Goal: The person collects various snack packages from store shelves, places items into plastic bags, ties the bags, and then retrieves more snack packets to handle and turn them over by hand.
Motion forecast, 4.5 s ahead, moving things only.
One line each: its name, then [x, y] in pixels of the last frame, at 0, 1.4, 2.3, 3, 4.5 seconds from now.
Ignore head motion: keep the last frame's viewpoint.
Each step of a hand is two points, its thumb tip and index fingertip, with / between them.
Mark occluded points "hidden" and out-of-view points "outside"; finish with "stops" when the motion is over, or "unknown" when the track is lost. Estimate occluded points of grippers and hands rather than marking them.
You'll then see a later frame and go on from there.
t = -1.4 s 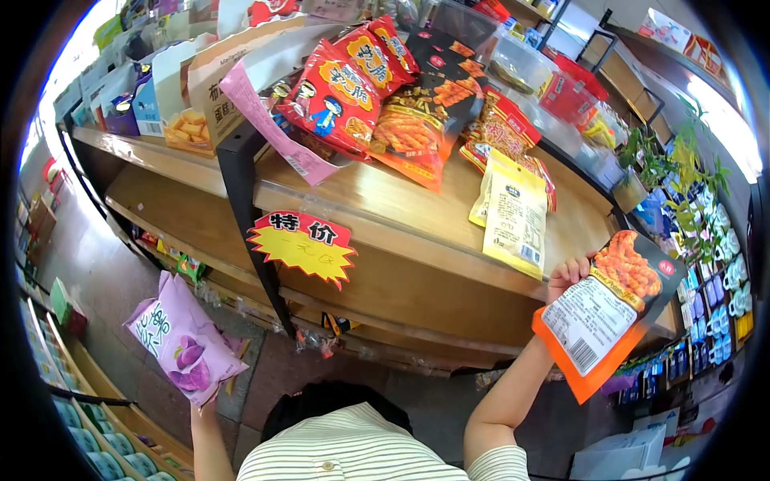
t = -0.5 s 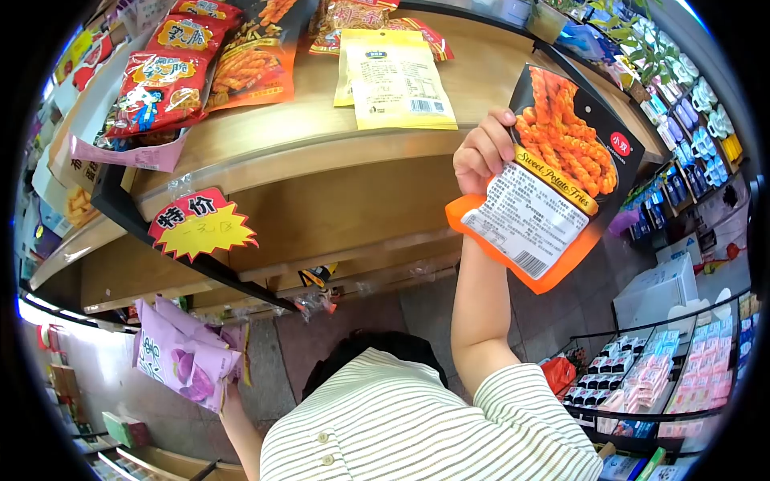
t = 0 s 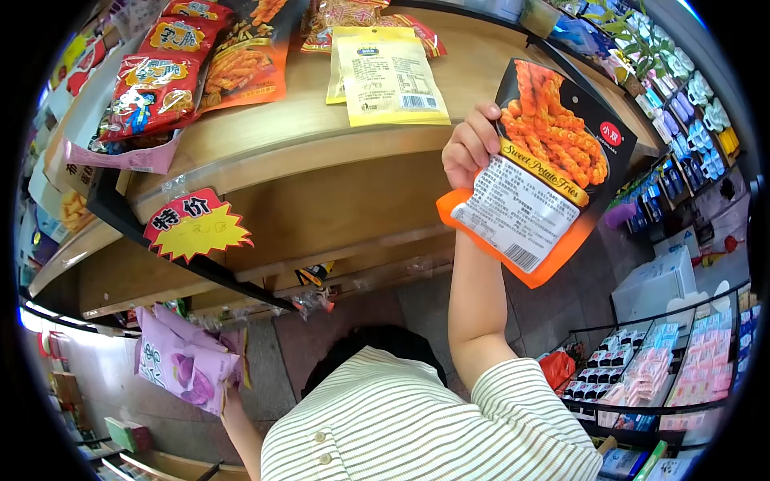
purple sweet potato snack bags: [186, 363] [164, 394] [159, 377] [167, 384] [159, 405]
black and orange sweet potato fries packet: [538, 174] [222, 52] [216, 55] [204, 60] [150, 235]
left hand: [193, 366]/[195, 357] [168, 403]/[168, 389] [161, 402]/[156, 375] [164, 406]/[163, 382] [160, 412]/[154, 398]
right hand: [507, 120]/[497, 115] outside outside outside [103, 195]/[131, 171]

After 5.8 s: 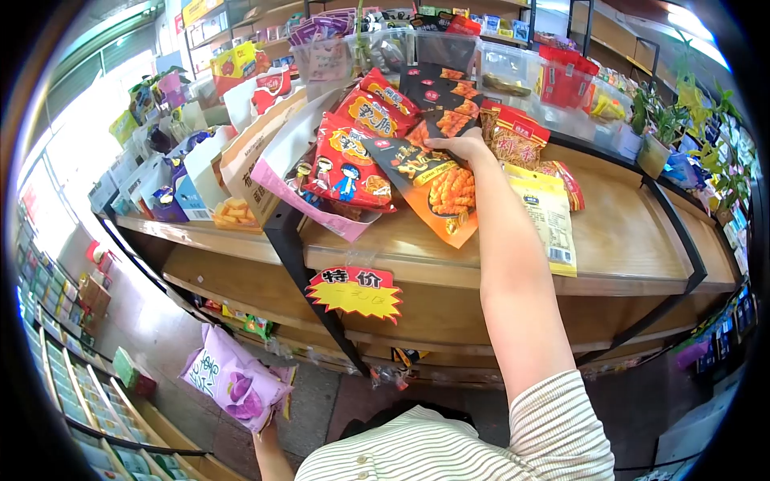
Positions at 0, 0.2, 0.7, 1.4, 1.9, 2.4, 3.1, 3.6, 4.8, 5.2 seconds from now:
purple sweet potato snack bags: hidden hidden hidden hidden hidden hidden [244, 415] [207, 440] [181, 263] [189, 251]
black and orange sweet potato fries packet: [433, 178] [438, 171] [444, 163] [448, 157] [450, 155] [487, 115] [562, 79] [159, 155] [203, 325] [191, 318]
bunch of black and orange sweet potato fries packets: [436, 94] [436, 94] [436, 94] [450, 85] [441, 88] [517, 59] [520, 28] [185, 70] [206, 291] [195, 284]
right hand: [429, 143]/[468, 129] [442, 140]/[452, 129] [452, 125]/[467, 110] [468, 116]/[486, 102] [457, 112]/[458, 97] [515, 76]/[532, 69] [523, 46]/[524, 43] [167, 212]/[178, 189] [199, 289]/[213, 283] [191, 286]/[204, 286]

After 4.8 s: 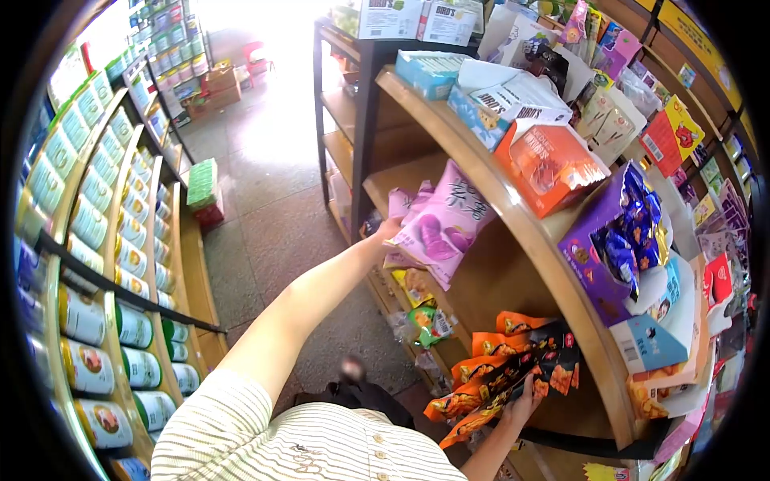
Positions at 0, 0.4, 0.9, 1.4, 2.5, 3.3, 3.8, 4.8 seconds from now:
purple sweet potato snack bags: [443, 222] [465, 217] [386, 170] [386, 170] hidden hidden hidden hidden
black and orange sweet potato fries packet: [493, 409] [476, 382] [280, 240] [196, 123] [212, 29] [184, 36] [150, 50] [91, 108]
bunch of black and orange sweet potato fries packets: [511, 355] [496, 326] [304, 194] [208, 93] [217, 18] [181, 33] [145, 48] [85, 114]
left hand: [413, 226]/[415, 220] [468, 208]/[452, 179] [253, 180]/[255, 171] [173, 137]/[176, 137] [204, 35]/[202, 36] [181, 37]/[179, 37] [146, 53]/[145, 55] [91, 105]/[88, 110]
right hand: [531, 375]/[541, 371] [512, 350]/[521, 356] [303, 203]/[329, 210] [214, 102]/[225, 99] [222, 19]/[224, 19] [187, 31]/[187, 34] [151, 44]/[152, 47] [87, 111]/[86, 113]

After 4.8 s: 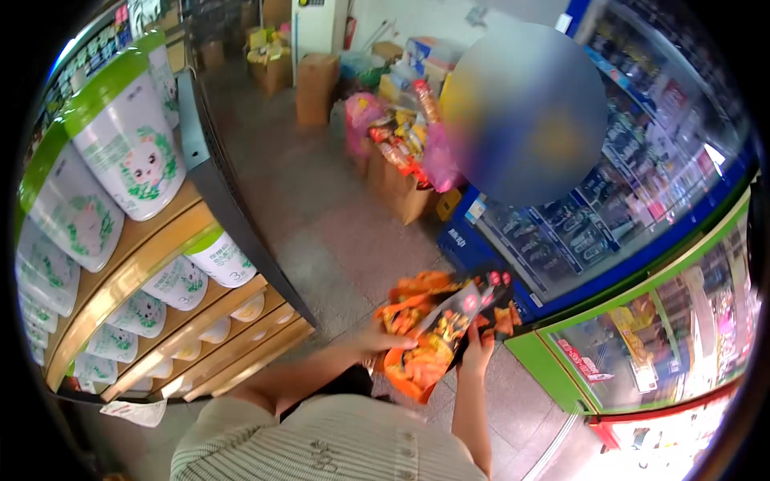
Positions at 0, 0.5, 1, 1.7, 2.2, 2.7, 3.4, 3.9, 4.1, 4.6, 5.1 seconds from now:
black and orange sweet potato fries packet: [439, 343] [470, 208] [436, 135] [453, 110] [453, 111] [439, 104] [439, 111] [439, 111] [441, 114] [462, 104] [441, 85]
bunch of black and orange sweet potato fries packets: [436, 295] [452, 185] [421, 121] [456, 106] [459, 112] [452, 109] [451, 115] [451, 114] [451, 116] [472, 105] [439, 84]
pink plastic bag: [443, 159] [443, 159] [443, 159] [453, 139] [448, 147] [446, 145] [445, 146] [444, 150] [439, 142] [442, 154] [435, 153]
left hand: [414, 344]/[423, 319] [424, 162]/[420, 166] [354, 129]/[352, 137] [447, 86]/[447, 86] [458, 91]/[460, 91] [449, 84]/[451, 85] [455, 90]/[452, 90] [451, 96]/[449, 98] [447, 83]/[448, 86] [427, 84]/[433, 86] [422, 82]/[426, 83]
right hand: [474, 323]/[479, 315] [487, 194]/[488, 191] [446, 123]/[446, 124] [466, 107]/[469, 110] [470, 114]/[472, 118] [458, 108]/[460, 113] [459, 117]/[462, 122] [458, 116]/[460, 122] [459, 117]/[462, 123] [475, 101]/[480, 106] [461, 79]/[466, 82]

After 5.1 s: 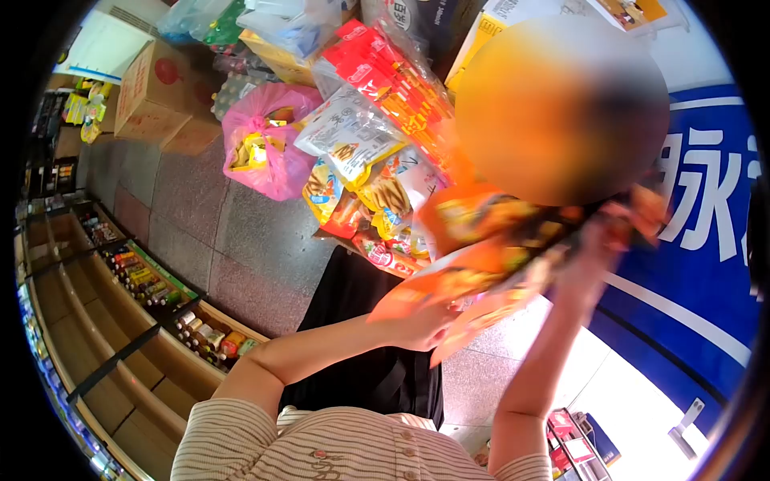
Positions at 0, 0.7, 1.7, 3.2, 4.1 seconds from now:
black and orange sweet potato fries packet: [511, 289] [540, 241] hidden hidden hidden
bunch of black and orange sweet potato fries packets: [493, 228] [495, 208] hidden hidden hidden
pink plastic bag: [503, 254] [478, 259] [529, 214] [506, 176] [531, 176]
left hand: [447, 326]/[462, 314] [475, 318]/[490, 315] [487, 187]/[473, 207] [459, 144]/[466, 131] [458, 141]/[463, 132]
right hand: [580, 224]/[593, 211] [578, 221]/[589, 225] [537, 164]/[546, 158] [491, 179]/[489, 156] [493, 150]/[502, 144]

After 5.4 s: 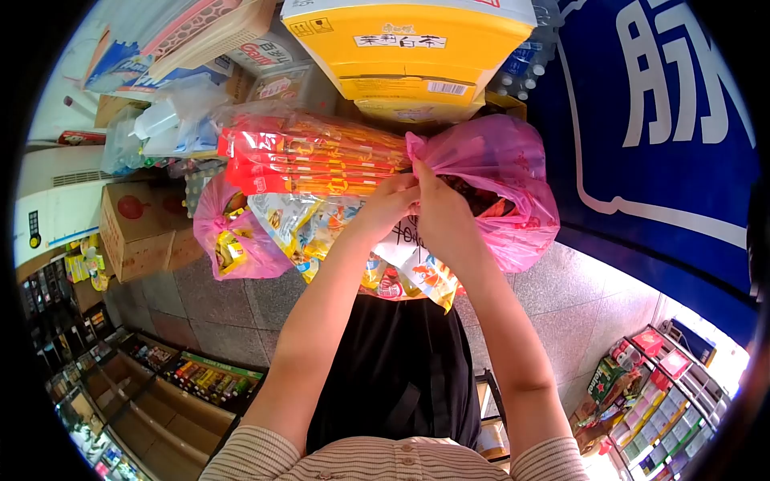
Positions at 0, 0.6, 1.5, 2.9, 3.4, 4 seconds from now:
pink plastic bag: [493, 192] [483, 196] [475, 195] [521, 169] [547, 180] [494, 201]
left hand: [425, 185]/[432, 185] [418, 200]/[423, 193] [404, 183]/[406, 184] [441, 172]/[436, 174] [448, 162]/[452, 158] [424, 194]/[427, 192]
right hand: [423, 198]/[423, 167] [429, 185]/[425, 173] [445, 182]/[447, 175] [448, 170]/[449, 167] [466, 155]/[466, 156] [438, 190]/[440, 183]

